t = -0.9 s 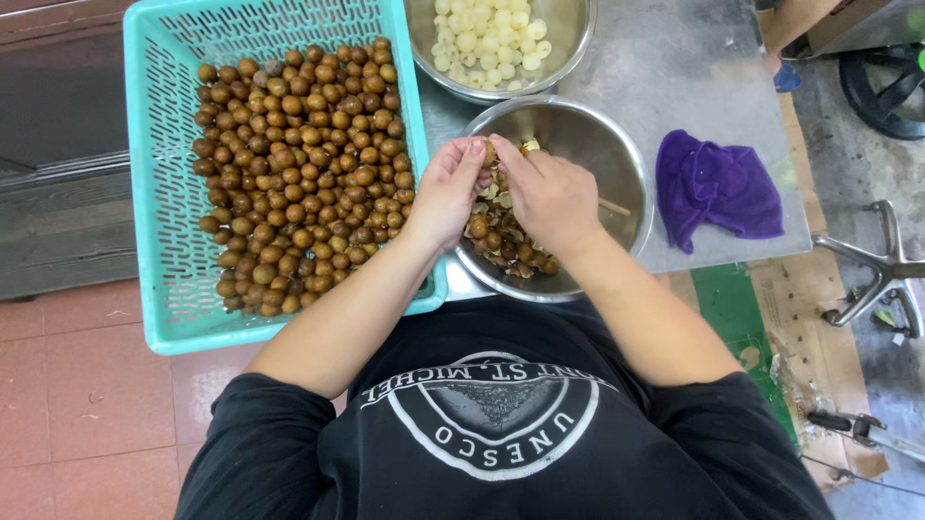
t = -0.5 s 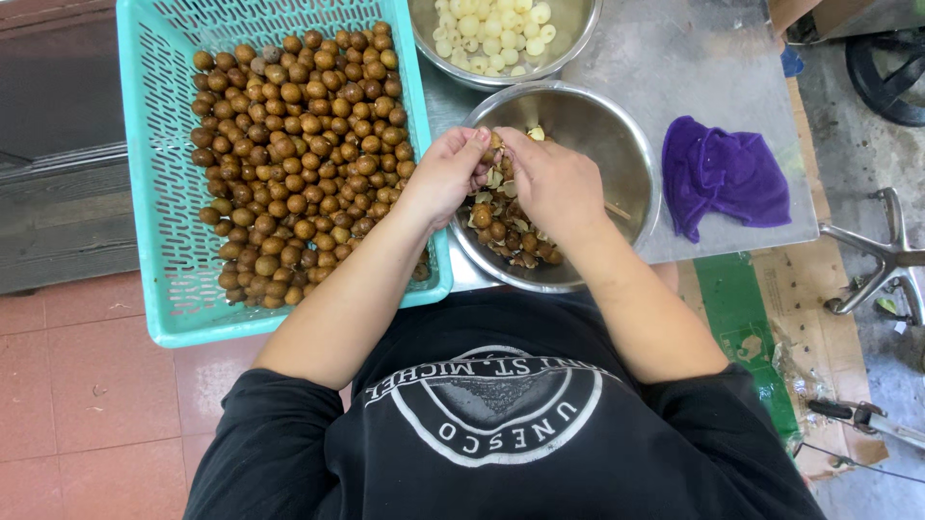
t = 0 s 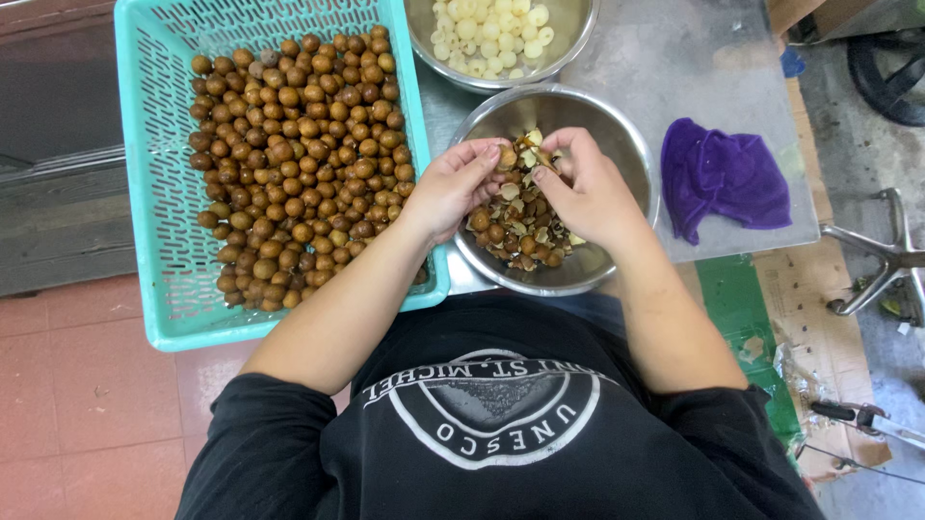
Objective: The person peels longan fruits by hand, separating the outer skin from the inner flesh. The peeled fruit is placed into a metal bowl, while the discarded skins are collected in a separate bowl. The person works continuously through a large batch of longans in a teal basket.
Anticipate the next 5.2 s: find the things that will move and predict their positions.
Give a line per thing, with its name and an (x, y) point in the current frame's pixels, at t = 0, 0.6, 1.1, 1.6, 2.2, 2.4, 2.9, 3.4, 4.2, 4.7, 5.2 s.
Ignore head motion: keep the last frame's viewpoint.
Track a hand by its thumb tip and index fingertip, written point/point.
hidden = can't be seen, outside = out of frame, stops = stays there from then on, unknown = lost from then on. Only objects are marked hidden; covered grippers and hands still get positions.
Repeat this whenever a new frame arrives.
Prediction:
longan fruit: (506, 156) (503, 150) (499, 141) (493, 148) (498, 183) (492, 189) (485, 167) (511, 162) (495, 147) (497, 153) hidden
thin wooden-handled pitting tool: (548, 163) (540, 169) (520, 155) (506, 157) (506, 187) (506, 195) (514, 184) (534, 150) hidden hidden hidden
left hand: (493, 153)/(507, 148) (488, 151)/(505, 127) (487, 150)/(498, 122) (487, 147)/(494, 139) (492, 155)/(486, 193) (487, 153)/(486, 203) (485, 137)/(490, 181) (509, 174)/(515, 145) (480, 136)/(488, 125) (478, 143)/(482, 140) (473, 224)/(501, 177)
right hand: (538, 176)/(544, 143) (541, 180)/(548, 137) (529, 166)/(525, 157) (512, 171)/(516, 159) (514, 200)/(512, 192) (514, 194)/(509, 206) (527, 182)/(514, 191) (528, 163)/(530, 150) (513, 163)/(519, 147) (523, 169)/(506, 128) (556, 33)/outside

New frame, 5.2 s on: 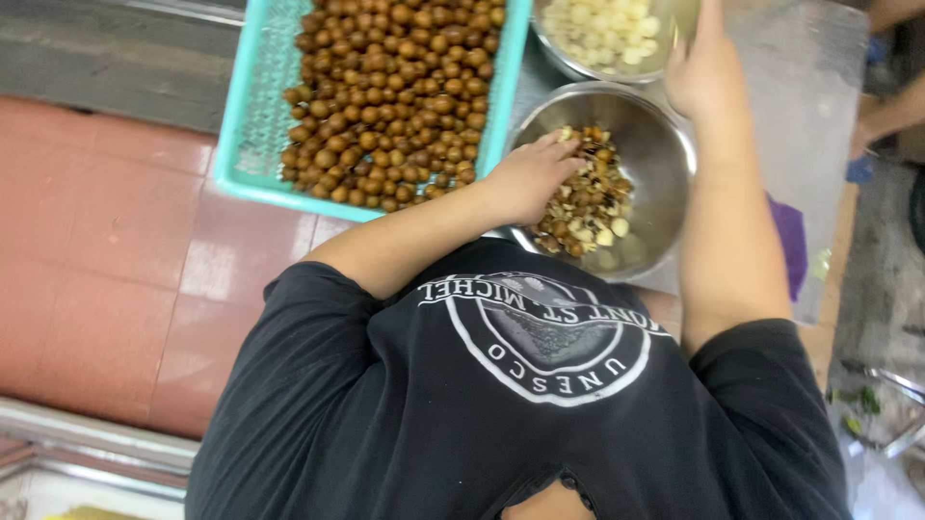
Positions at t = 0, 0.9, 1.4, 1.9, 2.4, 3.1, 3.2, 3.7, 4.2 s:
longan fruit: hidden (501, 69) (598, 135) (591, 145) (587, 148) (589, 152) (590, 154) (568, 167) (585, 161)
thin wooden-handled pitting tool: hidden hidden (749, 235) (686, 238) (651, 206) (604, 162) (654, 209) (655, 213) (677, 207)
left hand: (540, 197)/(584, 160) (494, 86)/(511, 55) (590, 128)/(612, 127) (586, 136)/(591, 147) (581, 145)/(601, 126) (590, 158)/(604, 139) (590, 158)/(600, 143) (587, 135)/(562, 181) (587, 141)/(581, 160)
right hand: (681, 43)/outside (594, 174)/(582, 144) (628, 172)/(622, 114) (605, 162)/(602, 133) (613, 177)/(623, 159) (615, 171)/(613, 164) (610, 174)/(616, 169) (599, 184)/(615, 187) (608, 177)/(622, 182)

